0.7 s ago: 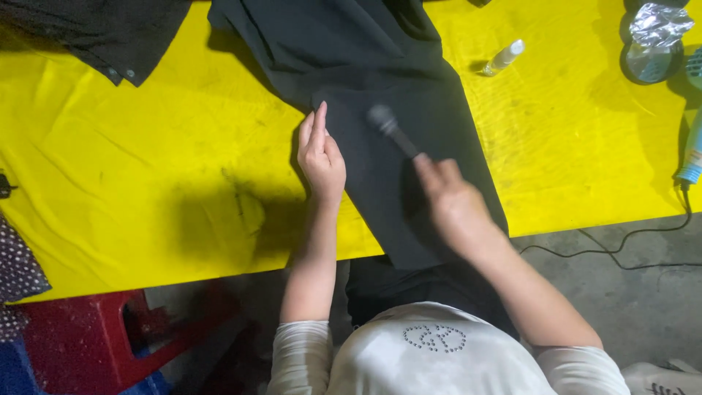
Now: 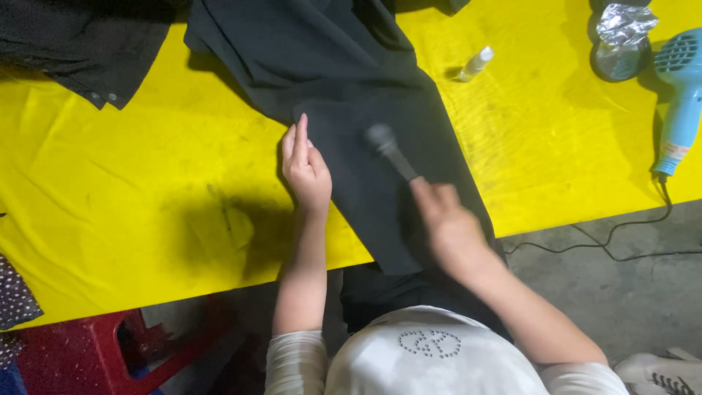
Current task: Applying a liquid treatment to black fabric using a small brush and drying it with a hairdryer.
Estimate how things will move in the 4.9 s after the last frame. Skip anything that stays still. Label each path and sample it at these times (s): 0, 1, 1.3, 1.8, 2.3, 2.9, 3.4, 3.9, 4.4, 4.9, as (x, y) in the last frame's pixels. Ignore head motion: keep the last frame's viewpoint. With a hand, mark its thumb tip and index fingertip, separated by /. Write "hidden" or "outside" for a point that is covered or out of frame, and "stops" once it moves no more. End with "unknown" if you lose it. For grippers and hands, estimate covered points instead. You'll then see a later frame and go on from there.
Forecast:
small brush with gray padded head: (393, 154) (369, 191) (429, 156) (589, 79) (581, 85) stops
small clear spray bottle with white top: (475, 65) (475, 65) (475, 65) (475, 65) (475, 65) (413, 139) (425, 102) (354, 145) (370, 177) (505, 104)
right hand: (440, 215)/(421, 183) (435, 229)/(408, 202) (476, 211)/(458, 178) (600, 133)/(603, 107) (468, 82)/(498, 42) (401, 174)/(395, 137) (441, 138)/(428, 118) (380, 155)/(366, 145) (380, 176)/(371, 168) (468, 122)/(487, 79)

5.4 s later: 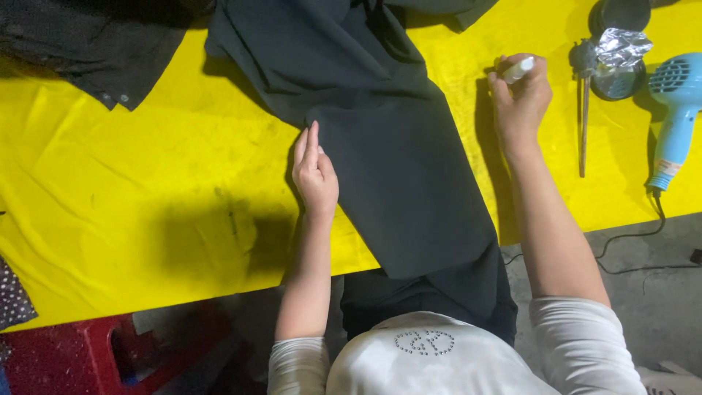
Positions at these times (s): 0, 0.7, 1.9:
right hand: (493, 72)/(509, 64) (592, 126)/(598, 127) unknown

